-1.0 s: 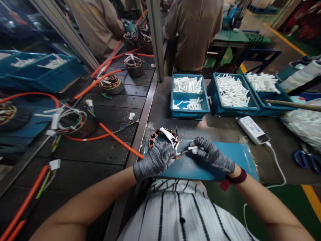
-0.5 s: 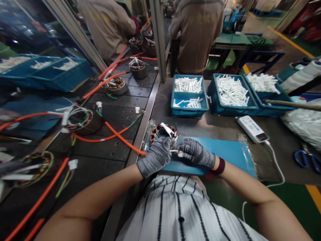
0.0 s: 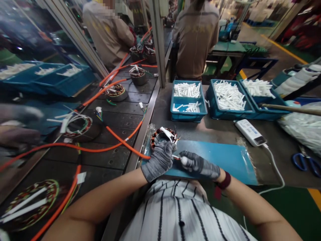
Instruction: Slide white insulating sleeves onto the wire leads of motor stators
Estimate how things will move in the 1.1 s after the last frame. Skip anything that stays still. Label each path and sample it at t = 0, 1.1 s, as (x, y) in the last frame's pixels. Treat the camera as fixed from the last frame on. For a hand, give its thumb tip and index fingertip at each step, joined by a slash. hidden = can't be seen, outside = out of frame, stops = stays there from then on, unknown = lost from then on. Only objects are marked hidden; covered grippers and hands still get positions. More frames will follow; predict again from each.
right hand: (180, 159)/(181, 165) (184, 122)/(184, 121)

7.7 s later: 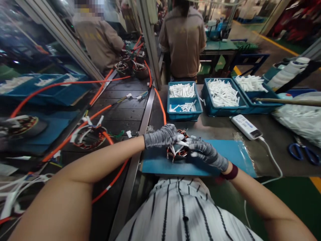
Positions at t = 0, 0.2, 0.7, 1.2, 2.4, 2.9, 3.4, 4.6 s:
copper-wound stator with orange cable: (178, 147) (179, 149) (177, 148) (176, 148) (166, 135) stops
white insulating sleeve: hidden hidden hidden hidden hidden hidden (186, 100) (178, 145)
left hand: (182, 136)/(175, 141) (181, 138)/(172, 142) (176, 143)/(169, 143) (169, 133)/(166, 134) (175, 148)/(177, 137) (175, 147)/(178, 138) (175, 146)/(175, 142) (173, 145)/(175, 141)
right hand: (193, 155)/(187, 147) (189, 145)/(185, 142) (183, 149)/(175, 141) (176, 149)/(169, 141) (187, 105)/(188, 105) unknown

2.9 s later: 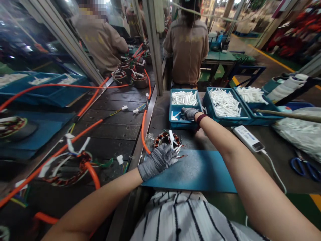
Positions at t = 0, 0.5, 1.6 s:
white insulating sleeve: hidden (189, 108) (180, 155)

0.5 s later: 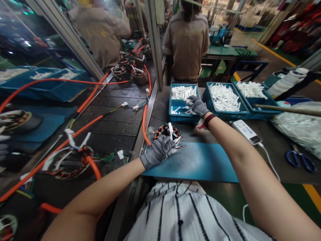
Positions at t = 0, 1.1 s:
white insulating sleeve: (188, 102) (179, 147)
right hand: (187, 100)/(185, 100) (179, 149)/(177, 147)

